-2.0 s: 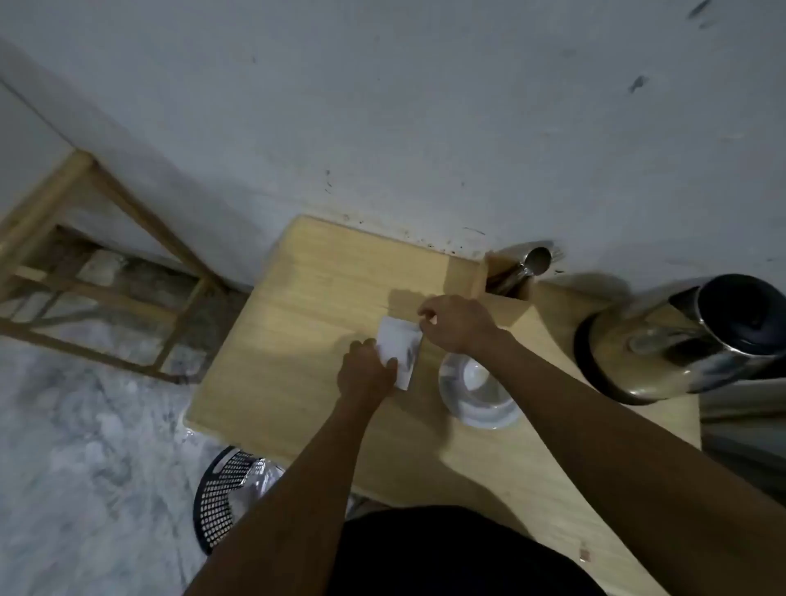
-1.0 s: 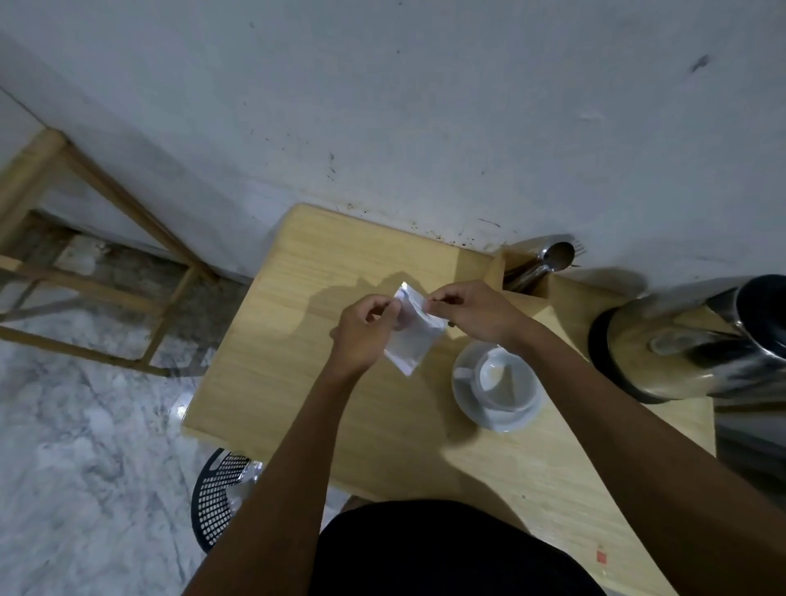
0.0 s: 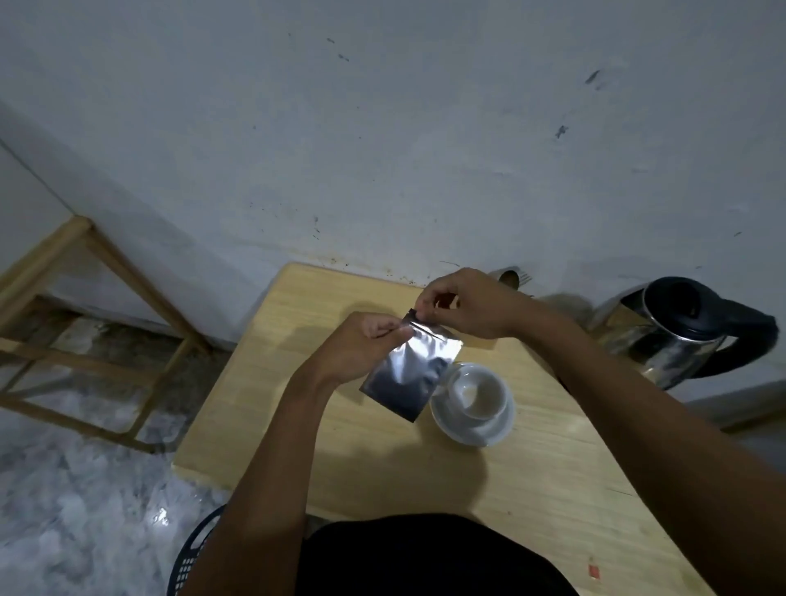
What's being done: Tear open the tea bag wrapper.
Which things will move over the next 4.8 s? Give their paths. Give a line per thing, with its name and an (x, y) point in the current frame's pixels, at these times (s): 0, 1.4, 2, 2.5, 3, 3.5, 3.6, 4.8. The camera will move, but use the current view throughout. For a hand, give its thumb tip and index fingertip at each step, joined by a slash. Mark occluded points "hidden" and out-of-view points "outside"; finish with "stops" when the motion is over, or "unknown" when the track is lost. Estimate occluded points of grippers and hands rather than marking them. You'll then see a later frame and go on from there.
silver foil tea sachet: (413, 366) (401, 353) (410, 354) (422, 360) (418, 350) (418, 359) (418, 364) (408, 357)
left hand: (413, 326)/(421, 335) (395, 299)/(404, 323) (408, 304)/(415, 325) (410, 295)/(416, 323) (415, 298)/(424, 316) (416, 301)/(426, 324) (418, 303)/(429, 324) (409, 294)/(423, 315)
right hand: (418, 313)/(416, 317) (406, 303)/(412, 307) (415, 306)/(425, 313) (421, 298)/(431, 302) (424, 310)/(441, 317) (421, 309)/(436, 319) (423, 313)/(431, 319) (430, 306)/(425, 309)

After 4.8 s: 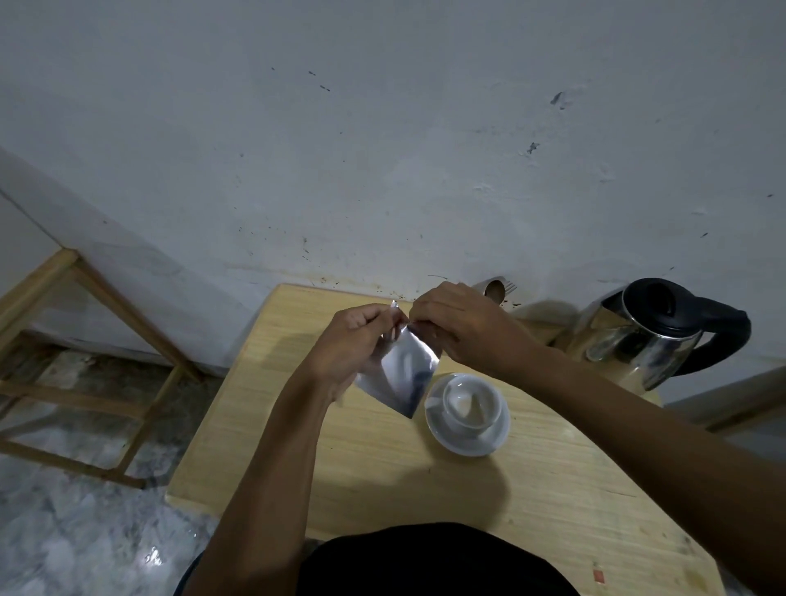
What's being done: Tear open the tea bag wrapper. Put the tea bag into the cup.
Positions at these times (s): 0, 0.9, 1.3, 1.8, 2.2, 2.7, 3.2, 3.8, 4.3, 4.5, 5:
silver foil tea sachet: (400, 369) (396, 360) (397, 363) (400, 375) (395, 368) (394, 371) (380, 365) (345, 374) (332, 390) (353, 383) (458, 406)
small foil strip: hidden hidden hidden hidden hidden hidden (426, 338) (394, 349) (381, 398) stops
left hand: (398, 307)/(413, 327) (402, 335)/(407, 347) (401, 339)/(413, 344) (413, 351)/(422, 352) (401, 344)/(414, 344) (400, 345)/(411, 351) (382, 340)/(391, 346) (346, 349)/(352, 351) (330, 364)/(336, 364) (353, 358)/(359, 361) (452, 376)/(446, 391)
right hand: (419, 318)/(414, 321) (414, 326)/(410, 325) (424, 327)/(419, 324) (417, 349)/(415, 342) (428, 340)/(424, 345) (425, 346)/(420, 347) (440, 328)/(435, 326) (394, 343)/(391, 372) (384, 376)/(379, 362) (392, 385)/(388, 378) (488, 426)/(491, 392)

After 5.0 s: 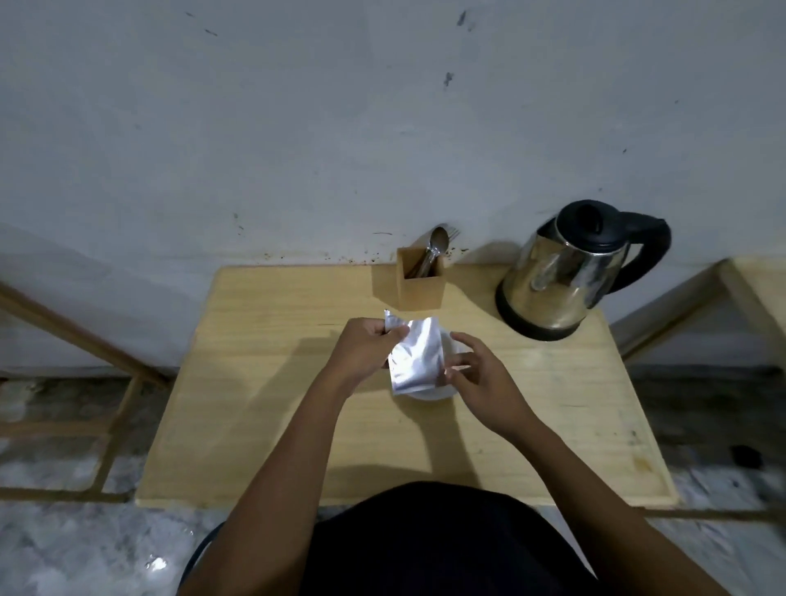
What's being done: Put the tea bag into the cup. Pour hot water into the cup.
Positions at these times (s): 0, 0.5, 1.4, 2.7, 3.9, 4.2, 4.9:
silver foil tea sachet: (415, 355) (437, 352) (435, 324) (438, 327) (355, 344) (357, 355) (350, 357)
left hand: (406, 327)/(403, 343) (426, 329)/(425, 339) (412, 320)/(418, 321) (419, 323)/(425, 323) (347, 349)/(336, 365) (360, 369)/(351, 350) (407, 344)/(407, 352)
right hand: (446, 369)/(445, 336) (472, 372)/(462, 358) (465, 320)/(462, 318) (465, 322)/(462, 321) (428, 356)/(441, 331) (418, 377)/(437, 336) (533, 323)/(534, 334)

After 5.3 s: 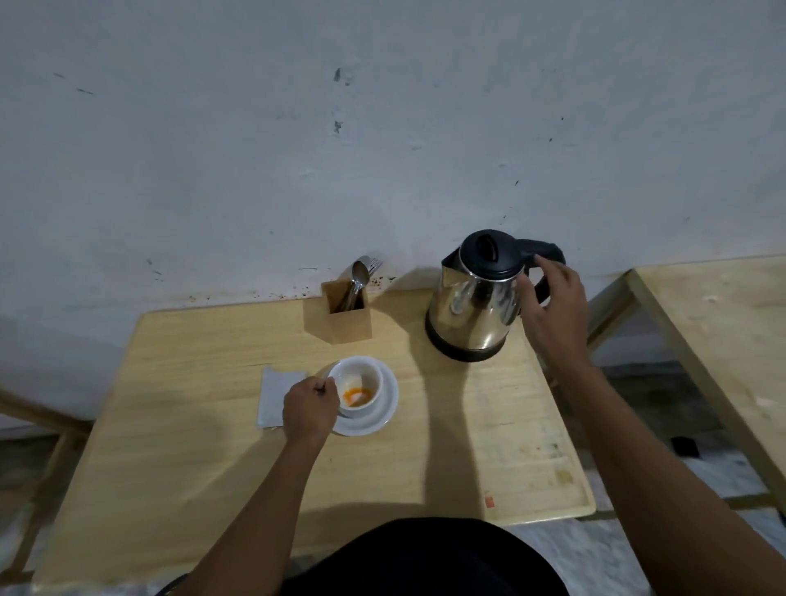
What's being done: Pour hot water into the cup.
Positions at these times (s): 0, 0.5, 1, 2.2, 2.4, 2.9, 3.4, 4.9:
steel electric kettle with black handle: (476, 295) (479, 295) (481, 294) (452, 330) (450, 341) (455, 342) (465, 342) (467, 339)
left hand: (328, 381)/(327, 406) (327, 382)/(333, 402) (327, 383)/(338, 406) (328, 384)/(335, 386) stops
right hand: (523, 275)/(536, 258) (526, 236)/(524, 250) (517, 233)/(554, 261) (408, 286)/(466, 271) (398, 302)/(453, 287) (391, 315)/(442, 289) (396, 313)/(444, 287) (391, 313)/(438, 280)

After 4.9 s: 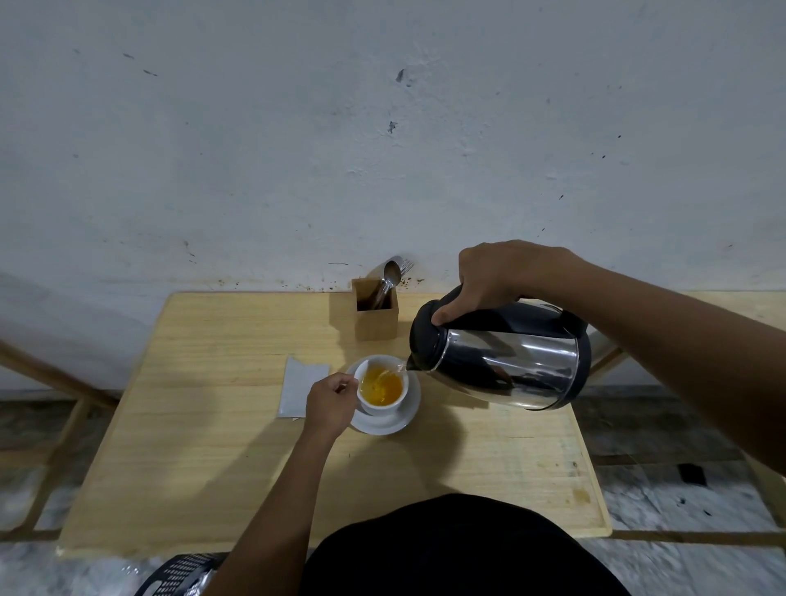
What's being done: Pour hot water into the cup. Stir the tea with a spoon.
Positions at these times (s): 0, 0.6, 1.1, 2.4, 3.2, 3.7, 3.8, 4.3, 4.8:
steel electric kettle with black handle: (501, 351) (499, 355) (497, 346) (505, 307) (514, 305) stops
metal spoon: (387, 283) (387, 283) (387, 283) (387, 283) (391, 282) (391, 275) (404, 268) (447, 351) (435, 404)
right hand: (431, 320)/(480, 291) (435, 320)/(485, 289) (496, 287)/(561, 288) (574, 244)/(573, 281) (401, 280)/(408, 283) (400, 268)/(402, 270) (413, 258)/(415, 257) (444, 317)/(436, 318) (429, 390)/(419, 391)

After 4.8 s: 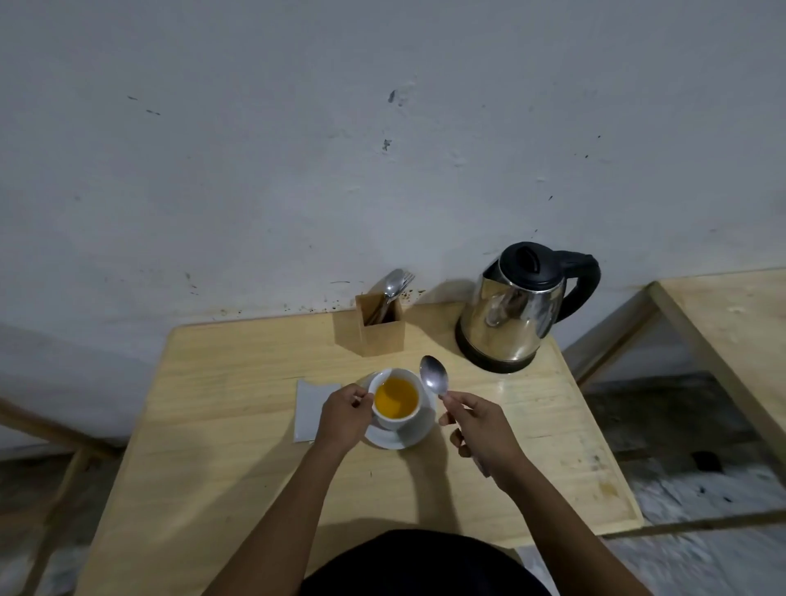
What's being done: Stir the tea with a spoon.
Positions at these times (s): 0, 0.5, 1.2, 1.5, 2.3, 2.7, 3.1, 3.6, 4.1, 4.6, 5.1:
metal spoon: (452, 412) (456, 400) (425, 399) (421, 384) (411, 392) (416, 393) (416, 386) (423, 389) (442, 401) stops
right hand: (446, 397)/(437, 398) (462, 410)/(449, 401) (423, 389)/(424, 387) (423, 373)/(426, 374) (407, 384)/(416, 378) (411, 380)/(421, 368) (421, 368)/(422, 365) (440, 387)/(436, 392) (453, 417)/(447, 403) (450, 418)/(446, 404) (455, 417)/(450, 409)

